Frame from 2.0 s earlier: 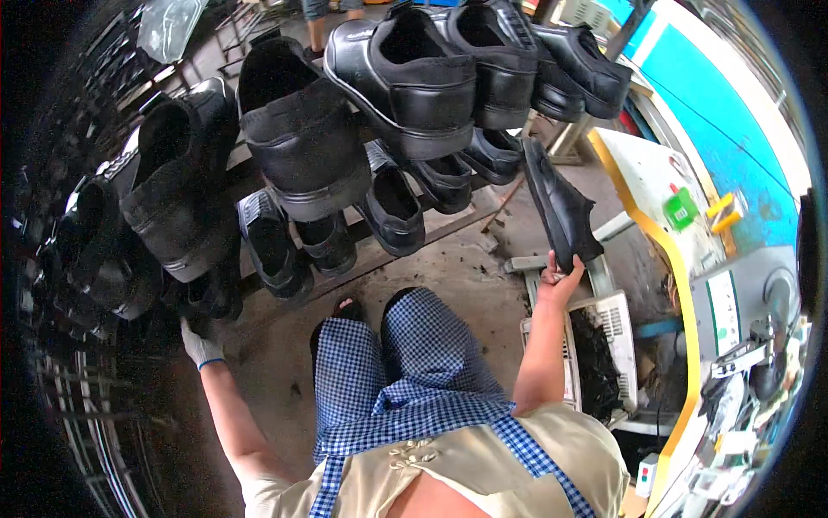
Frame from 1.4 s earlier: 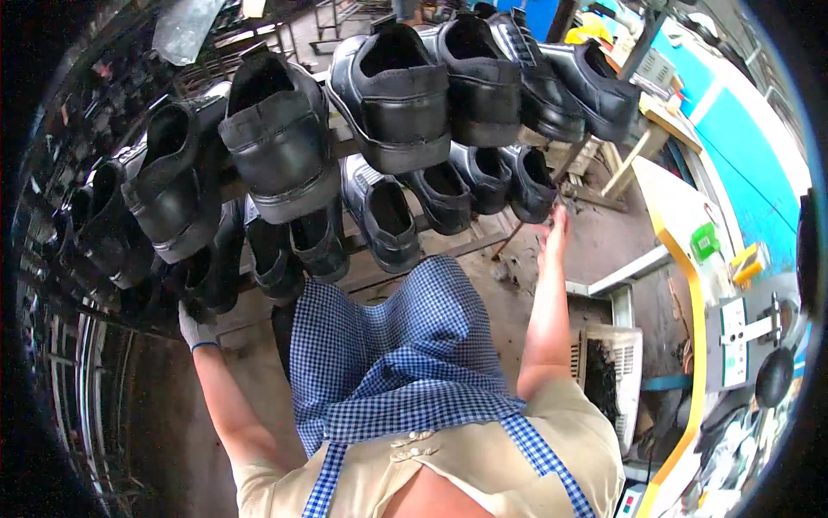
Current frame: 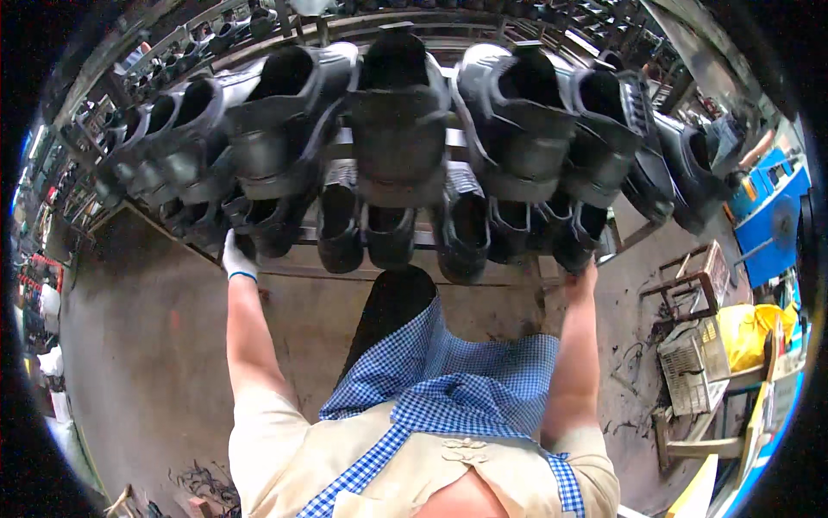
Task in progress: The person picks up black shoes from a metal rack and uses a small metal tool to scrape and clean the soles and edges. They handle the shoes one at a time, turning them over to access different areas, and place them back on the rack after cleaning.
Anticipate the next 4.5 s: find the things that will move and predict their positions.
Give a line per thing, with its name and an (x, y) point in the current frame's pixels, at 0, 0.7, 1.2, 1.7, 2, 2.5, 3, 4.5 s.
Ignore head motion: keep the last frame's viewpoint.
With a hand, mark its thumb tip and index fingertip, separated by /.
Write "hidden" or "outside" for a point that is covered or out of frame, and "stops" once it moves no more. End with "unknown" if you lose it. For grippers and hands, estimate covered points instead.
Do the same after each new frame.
metal shoe rack: (420, 243) (323, 277) (285, 302) (280, 315) (305, 322) stops
small metal scraping tool: hidden hidden hidden hidden hidden (544, 350) (508, 369) (527, 327)
black leather shoe: (581, 233) (581, 233) (581, 233) (411, 192) (435, 222) (477, 343) (452, 343) (463, 312)
left hand: (230, 231)/(238, 225) (180, 325)/(192, 315) (273, 363)/(276, 358) (429, 242)/(424, 211) (463, 256)/(454, 241) (513, 324)/(516, 324) (505, 355)/(495, 346) (500, 325)/(506, 323)
right hand: (590, 248)/(578, 247) (499, 207)/(489, 216) (445, 202)/(441, 215) (439, 216)/(431, 224) (456, 275)/(463, 255) (520, 354)/(538, 320) (525, 354)/(522, 342) (535, 350)/(538, 329)

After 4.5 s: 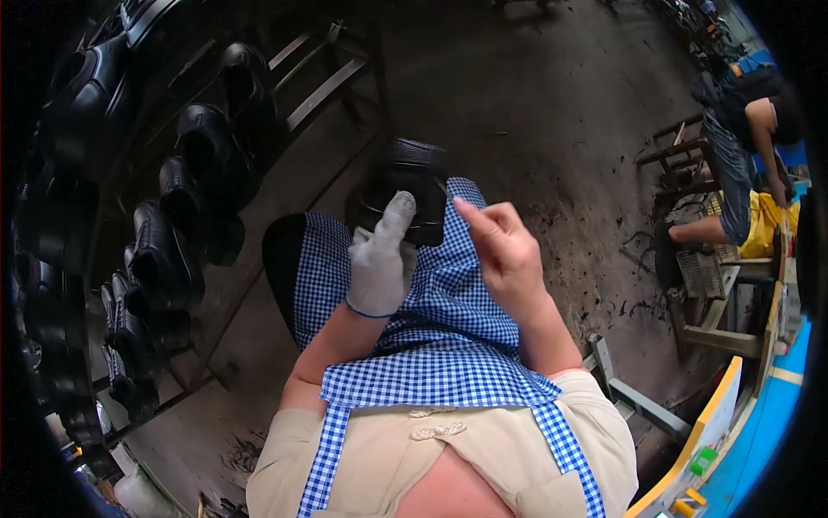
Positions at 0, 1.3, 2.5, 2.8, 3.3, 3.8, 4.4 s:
small metal scraping tool: (449, 194) (456, 146) hidden hidden hidden hidden (459, 193)
black leather shoe: (404, 194) (410, 206) (471, 206) (457, 235) (439, 171) (318, 60) (313, 59)
black leather shoe: (250, 97) (250, 97) (250, 97) (250, 97) (250, 97) (243, 95) (372, 177)
left hand: (399, 197)/(416, 194) (431, 223)/(425, 208) (465, 278)/(457, 233) (447, 237)/(398, 166) (307, 158)/(290, 138) (262, 125)/(242, 114) (343, 180)/(355, 171)
right hand: (474, 229)/(465, 195) (460, 186)/(462, 148) (505, 245)/(470, 242) (470, 255)/(452, 245) (475, 228)/(436, 227) (383, 67)/(340, 87) (410, 231)/(431, 152)

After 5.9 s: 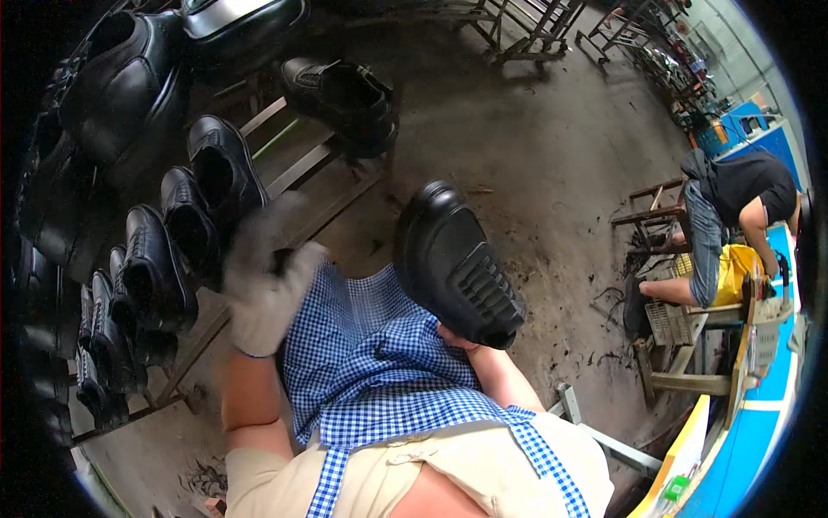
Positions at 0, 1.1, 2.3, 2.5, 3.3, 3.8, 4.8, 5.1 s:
small metal scraping tool: hidden hidden (344, 211) (332, 230) (487, 286) (443, 297) (443, 319) (466, 316)
black leather shoe: (455, 265) (447, 293) (285, 130) stops
black leather shoe: (226, 171) (226, 171) (226, 171) (225, 176) (423, 296) (389, 285) (390, 286) (376, 259)
left hand: (320, 248)/(291, 199) (418, 285)/(403, 229) (236, 232)/(206, 193) (257, 200)/(241, 197) (414, 311)/(428, 297) (419, 292)/(420, 276) (424, 302)/(418, 288) (396, 277)/(395, 259)
right hand: (441, 316)/(443, 285) (501, 308)/(474, 301) (336, 210)/(329, 222) (321, 243)/(311, 226) (457, 295)/(458, 261) (451, 280)/(446, 272) (458, 297)/(452, 286) (464, 321)/(464, 312)

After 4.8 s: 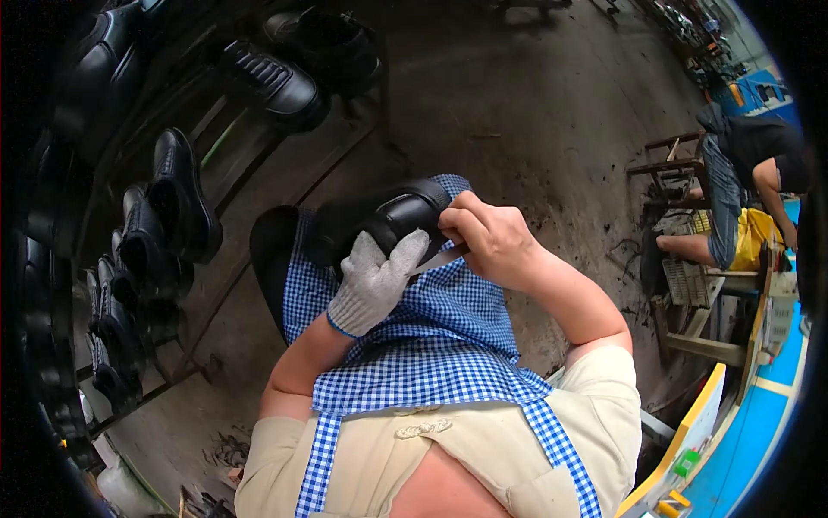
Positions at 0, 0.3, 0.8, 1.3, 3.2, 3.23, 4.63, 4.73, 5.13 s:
small metal scraping tool: (440, 259) (468, 257) (439, 259) (449, 234) (478, 195) (477, 196) hidden hidden (302, 187)
black leather shoe: (382, 227) (362, 196) (387, 212) (377, 220) (399, 216) (400, 216) (392, 224) (356, 206) (237, 142)
left hand: (417, 241)/(412, 227) (380, 212)/(380, 194) (420, 230)/(414, 208) (410, 246)/(404, 228) (429, 238)/(425, 217) (429, 239)/(425, 217) (327, 210)/(283, 171) (251, 225)/(204, 203) (200, 241)/(183, 233)
right hand: (455, 235)/(447, 222) (466, 263)/(466, 253) (462, 220)/(441, 199) (452, 214)/(454, 196) (466, 215)/(469, 184) (466, 216)/(468, 186) (417, 281)/(411, 237) (398, 249)/(381, 223) (297, 130)/(261, 174)

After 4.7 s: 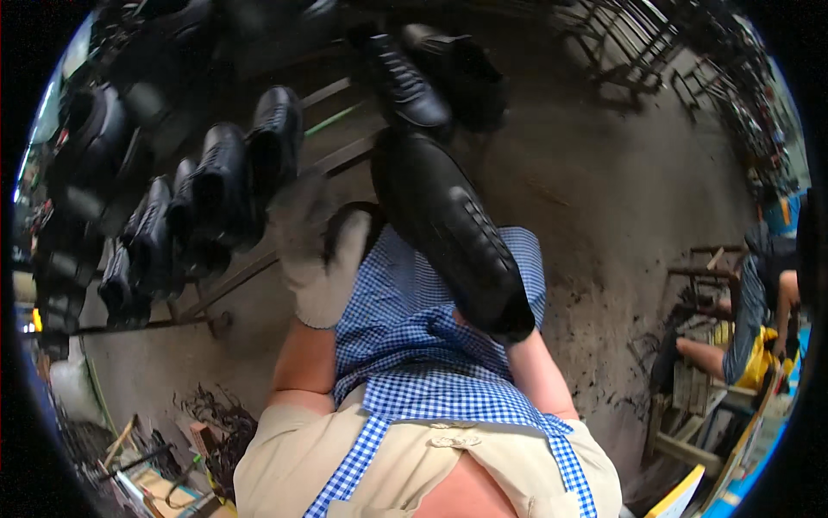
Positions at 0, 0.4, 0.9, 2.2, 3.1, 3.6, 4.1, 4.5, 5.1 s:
small metal scraping tool: hidden (400, 196) (488, 272) hidden (338, 253) (377, 300) (404, 285) (432, 275) (474, 258)
black leather shoe: (453, 233) (353, 130) (350, 120) stops
black leather shoe: (274, 145) (275, 150) (404, 243) (527, 293) (302, 167) (291, 160) stops
black leather shoe: (226, 185) (226, 185) (226, 185) (226, 185) (220, 193) (278, 270) (318, 304) (306, 292) (377, 286)
left hand: (364, 216)/(324, 176) (291, 208)/(275, 193) (380, 241)/(385, 224) (508, 282)/(496, 212) (231, 222)/(218, 213) (275, 310)/(265, 286) (323, 321)/(318, 295) (391, 335)/(387, 314) (317, 294)/(279, 254)
right hand: (476, 283)/(462, 254) (414, 143)/(364, 168) (442, 305)/(470, 220) (533, 317)/(525, 299) (354, 170)/(318, 191) (337, 325)/(337, 248) (357, 308)/(353, 263) (389, 277)/(378, 271) (473, 262)/(444, 267)

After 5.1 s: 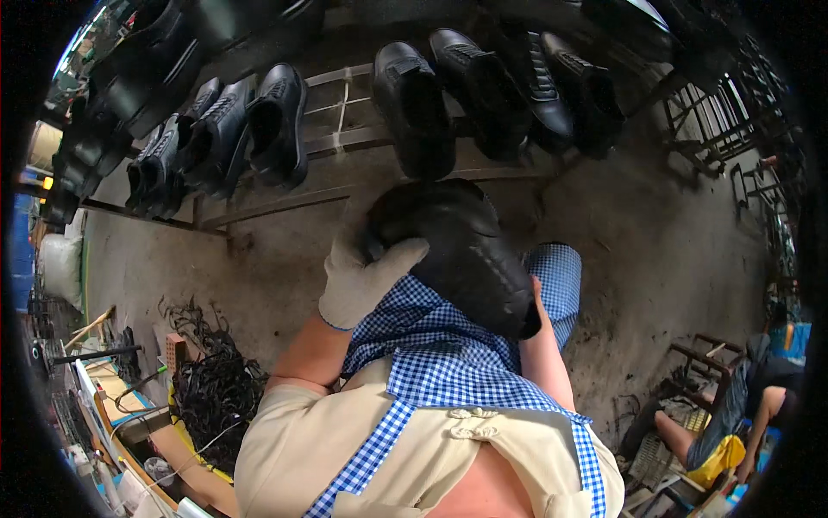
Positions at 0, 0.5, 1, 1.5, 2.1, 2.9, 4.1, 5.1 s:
small metal scraping tool: (562, 261) (591, 260) (579, 252) (489, 216) (389, 184) hidden (436, 237) (417, 226)
black leather shoe: (455, 256) (518, 269) (510, 263) (392, 270) (327, 114) (320, 116) stops
black leather shoe: (278, 126) (278, 126) (278, 126) (278, 126) (268, 168) (307, 260) (307, 248) (265, 135)
black leather shoe: (220, 140) (220, 140) (220, 140) (220, 140) (220, 140) (220, 140) (220, 140) (220, 162)
left hand: (416, 242)/(386, 189) (427, 296)/(427, 237) (418, 305)/(426, 241) (298, 203)/(287, 168) (268, 210)/(258, 203) (341, 287)/(326, 253) (219, 265)/(222, 239) (225, 198)/(212, 189)
right hand: (526, 268)/(498, 263) (577, 262)/(554, 236) (559, 248)/(539, 237) (489, 273)/(455, 279) (377, 145)/(362, 152) (365, 270)/(357, 228) (435, 223)/(402, 242) (388, 248)/(376, 248)

